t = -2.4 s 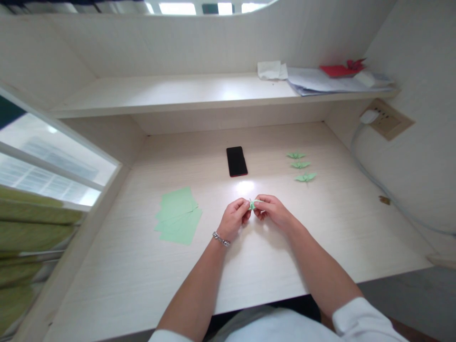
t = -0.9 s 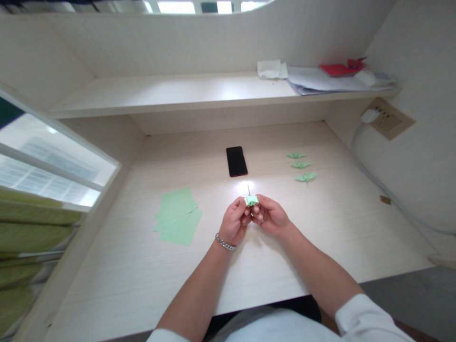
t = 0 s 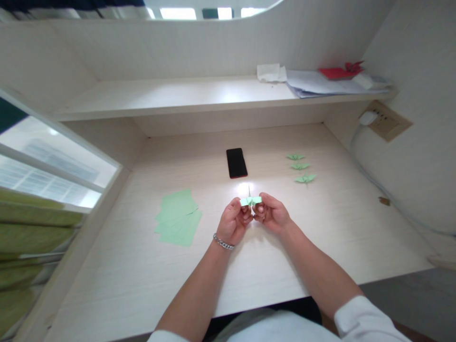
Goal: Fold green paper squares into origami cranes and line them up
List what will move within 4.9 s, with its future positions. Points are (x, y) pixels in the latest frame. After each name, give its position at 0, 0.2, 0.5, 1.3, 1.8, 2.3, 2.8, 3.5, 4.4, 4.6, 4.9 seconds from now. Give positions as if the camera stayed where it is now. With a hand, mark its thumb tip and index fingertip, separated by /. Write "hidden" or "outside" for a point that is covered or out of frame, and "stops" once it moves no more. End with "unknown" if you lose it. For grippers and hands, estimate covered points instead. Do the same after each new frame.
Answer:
right hand: (261, 195)/(264, 205) (262, 195)/(262, 203) (261, 195)/(261, 204) (264, 191)/(262, 201) (264, 192)/(263, 199) (263, 192)/(262, 199) (261, 194)/(261, 200) (264, 194)/(266, 197) (268, 185)/(264, 194) (267, 192)/(268, 191) (257, 201)/(260, 194)

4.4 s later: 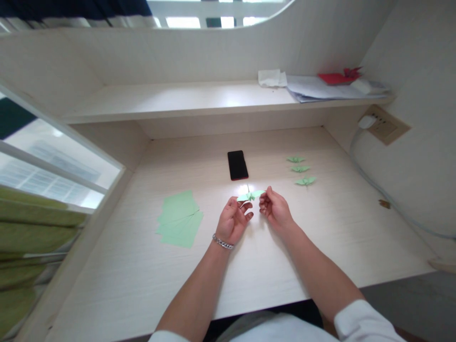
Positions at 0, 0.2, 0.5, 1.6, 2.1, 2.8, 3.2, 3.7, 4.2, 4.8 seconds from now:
green origami crane: (251, 196) (251, 195) (252, 197) (251, 202) (250, 202) (314, 195) (315, 195) (313, 196) stops
left hand: (237, 200)/(239, 204) (238, 200)/(239, 203) (243, 201)/(244, 203) (247, 200)/(250, 195) (248, 200)/(250, 196) (248, 201)/(247, 202) stops
right hand: (269, 187)/(264, 196) (268, 194)/(269, 193) (258, 203)/(260, 196) (258, 201)/(257, 200) (256, 205)/(254, 204) (318, 199)/(315, 199) (320, 200)/(317, 199) (317, 201)/(315, 200) (317, 202)/(315, 200) (318, 209)/(320, 206)

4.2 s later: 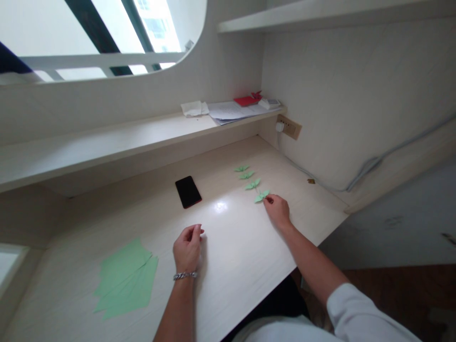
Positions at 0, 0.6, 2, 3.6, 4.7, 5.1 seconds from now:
green paper square: hidden hidden (137, 273) (202, 241) (212, 242) (213, 240)
left hand: (201, 226)/(202, 228) (201, 226)/(202, 227) (124, 262)/(103, 271) (192, 239)/(182, 233) (188, 254)/(187, 249) (205, 247)/(192, 236)
right hand: (266, 200)/(265, 198) (267, 205)/(269, 202) (213, 228)/(215, 229) (216, 227)/(217, 223) unknown

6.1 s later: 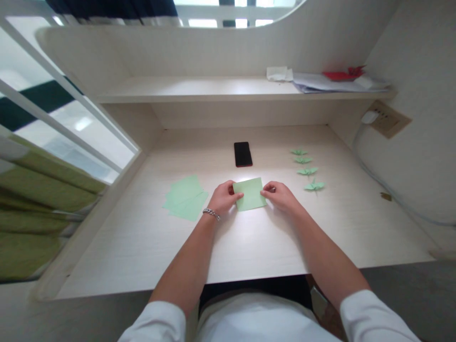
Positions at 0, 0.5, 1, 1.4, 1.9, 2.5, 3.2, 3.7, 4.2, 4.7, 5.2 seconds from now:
left hand: (244, 196)/(240, 192) (244, 192)/(241, 190) (247, 186)/(248, 186) stops
right hand: (262, 194)/(263, 193) (261, 198)/(257, 194) (260, 185)/(262, 186) stops

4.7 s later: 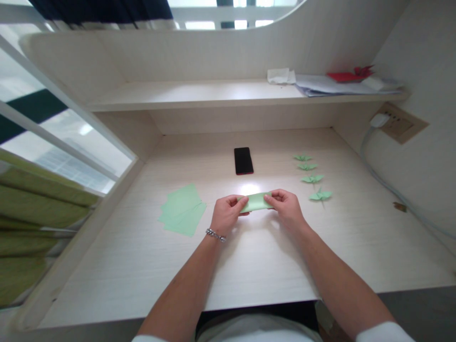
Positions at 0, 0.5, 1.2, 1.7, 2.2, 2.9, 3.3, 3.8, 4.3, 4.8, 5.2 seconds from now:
green paper square: (256, 201) (256, 202) (257, 208) (259, 203) (258, 200) (256, 197) (256, 195) (258, 192) (257, 190) (257, 199) (258, 210)
left hand: (250, 199)/(249, 201) (250, 199)/(249, 201) (253, 203)/(252, 205) (256, 203)/(252, 206) (256, 203)/(252, 200) (258, 203)/(252, 199) (261, 206)/(252, 200) (266, 208)/(260, 203) (256, 200)/(255, 200) (247, 198)/(247, 201) (251, 204)/(251, 207)

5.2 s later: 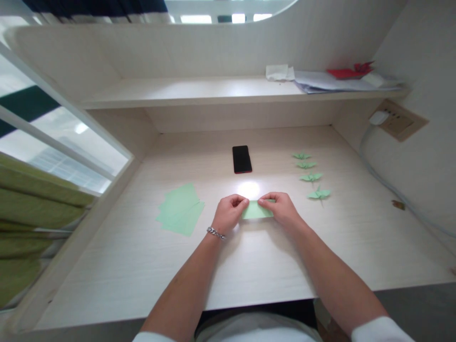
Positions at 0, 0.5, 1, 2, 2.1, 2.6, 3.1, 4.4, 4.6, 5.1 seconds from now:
green paper square: (256, 209) (258, 209) (237, 201) (250, 210) (247, 208) (258, 223) (258, 216) (246, 217) stops
left hand: (250, 203)/(250, 206) (251, 200)/(250, 203) (230, 192)/(228, 194) (243, 199)/(242, 202) (242, 198)/(241, 201) (251, 216)/(252, 219) (255, 210)/(255, 212) (247, 207)/(248, 205) (249, 210)/(252, 209) (246, 205)/(248, 202)
right hand: (259, 202)/(258, 202) (259, 202)/(259, 202) (269, 199)/(268, 203) (268, 204)/(266, 207) (269, 201)/(268, 204) (261, 214)/(260, 215) (260, 205)/(261, 204) (260, 213)/(255, 206) (260, 204)/(256, 208) (254, 212)/(253, 209)

